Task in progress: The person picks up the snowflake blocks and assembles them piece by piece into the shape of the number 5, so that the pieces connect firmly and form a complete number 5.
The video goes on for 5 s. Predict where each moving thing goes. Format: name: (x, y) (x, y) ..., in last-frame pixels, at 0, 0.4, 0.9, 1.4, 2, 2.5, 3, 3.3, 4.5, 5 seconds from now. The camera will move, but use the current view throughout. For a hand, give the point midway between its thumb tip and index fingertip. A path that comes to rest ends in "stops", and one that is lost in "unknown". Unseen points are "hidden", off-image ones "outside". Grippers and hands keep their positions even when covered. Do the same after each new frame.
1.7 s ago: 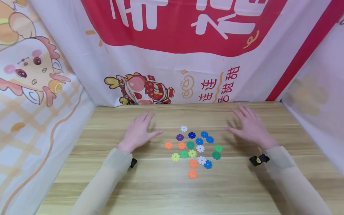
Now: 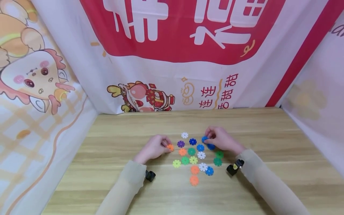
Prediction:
blue snowflake block: (205, 140) (202, 135) (197, 138) (195, 141) (194, 141) (194, 143) (194, 142) (195, 141) (202, 139) (203, 139)
orange snowflake block: (170, 148) (176, 139) (185, 140) (187, 141) (188, 143) (188, 144) (188, 142) (188, 141) (195, 139) (195, 139)
left hand: (169, 148) (174, 140) (183, 141) (184, 143) (185, 144) (185, 146) (186, 145) (186, 143) (180, 141) (180, 143)
right hand: (201, 139) (199, 134) (196, 135) (194, 138) (193, 139) (193, 141) (193, 139) (190, 141) (197, 138) (197, 139)

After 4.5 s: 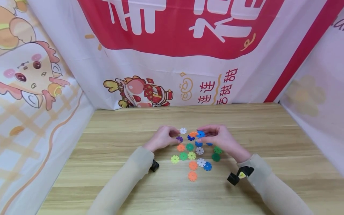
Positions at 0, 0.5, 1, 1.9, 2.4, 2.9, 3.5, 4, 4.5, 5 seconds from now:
orange snowflake block: (193, 134) (194, 135) (195, 135) (195, 136) (193, 137) (195, 138) (195, 138) (195, 139) (195, 141) (200, 138)
purple snowflake block: (180, 139) (180, 139) (178, 139) (183, 138) (186, 139) (188, 140) (188, 141) (189, 141) (190, 144) (193, 140)
left hand: (178, 137) (178, 138) (177, 139) (180, 136) (184, 137) (185, 138) (185, 138) (185, 139) (187, 140) (182, 131)

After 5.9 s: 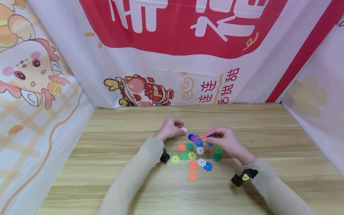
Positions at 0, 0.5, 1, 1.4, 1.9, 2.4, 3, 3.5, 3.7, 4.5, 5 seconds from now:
white snowflake block: (184, 130) (184, 130) (184, 130) (183, 131) (182, 131) (183, 133) (186, 138) (188, 139) (188, 139) (189, 141) (190, 141)
left hand: (182, 128) (182, 130) (182, 130) (182, 131) (181, 131) (181, 134) (184, 139) (185, 141) stops

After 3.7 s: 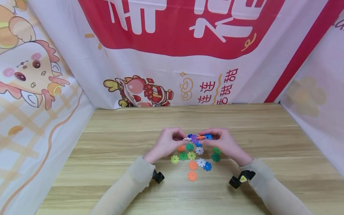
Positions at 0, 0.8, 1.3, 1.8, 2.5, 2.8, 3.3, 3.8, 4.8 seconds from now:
left hand: (185, 141) (186, 141) (186, 142) (187, 144) (187, 143) (186, 141) (180, 142) (180, 146) (179, 149)

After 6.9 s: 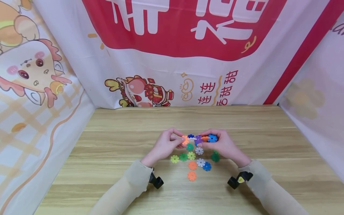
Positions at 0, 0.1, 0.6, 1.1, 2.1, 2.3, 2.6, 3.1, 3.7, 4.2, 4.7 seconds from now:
blue snowflake block: (213, 139) (212, 139) (214, 139) (214, 139) (214, 138) (215, 137) (216, 137) (214, 151) (216, 152) stops
purple snowflake block: (198, 140) (198, 140) (201, 140) hidden hidden (205, 137) (205, 138) (203, 141) (205, 144) (207, 146) (208, 146)
white snowflake block: (192, 139) (192, 139) (194, 140) (195, 139) (196, 138) (197, 138) (196, 138) (197, 141) (199, 142) (202, 141) (202, 142)
orange snowflake block: (185, 140) (185, 140) (187, 142) (188, 141) (190, 140) (190, 140) (189, 139) (192, 139) (195, 137) (197, 136) (198, 136)
left hand: (181, 138) (181, 137) (182, 138) (184, 138) (185, 137) (186, 137) (186, 136) (188, 136) (184, 135) (176, 155) (173, 159)

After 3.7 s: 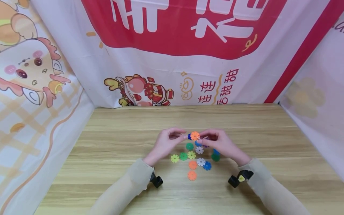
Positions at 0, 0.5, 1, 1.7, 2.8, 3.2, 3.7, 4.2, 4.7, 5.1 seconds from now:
blue snowflake block: (217, 152) (219, 152) (219, 152) (218, 153) (212, 159) (207, 164) (205, 166) (201, 168) (205, 169) (208, 166)
orange snowflake block: hidden hidden hidden hidden (207, 153) (204, 158) (202, 159) (199, 160) (203, 162) (206, 158)
purple snowflake block: (206, 143) (208, 146) (208, 146) (208, 146) (201, 147) (200, 150) (199, 152) (198, 153) (200, 154) (204, 151)
white snowflake block: (199, 141) (202, 141) (202, 141) (202, 141) (198, 142) (198, 145) (197, 146) (195, 147) (199, 148) (203, 145)
yellow-green snowflake block: (175, 158) (175, 158) (175, 160) (179, 154) (188, 139) (188, 141) (188, 141) (188, 141) (190, 143) (194, 140)
left hand: (184, 135) (176, 154) (173, 159) (176, 154) (185, 141) (185, 142) (184, 143) (184, 144) (188, 144) (187, 134)

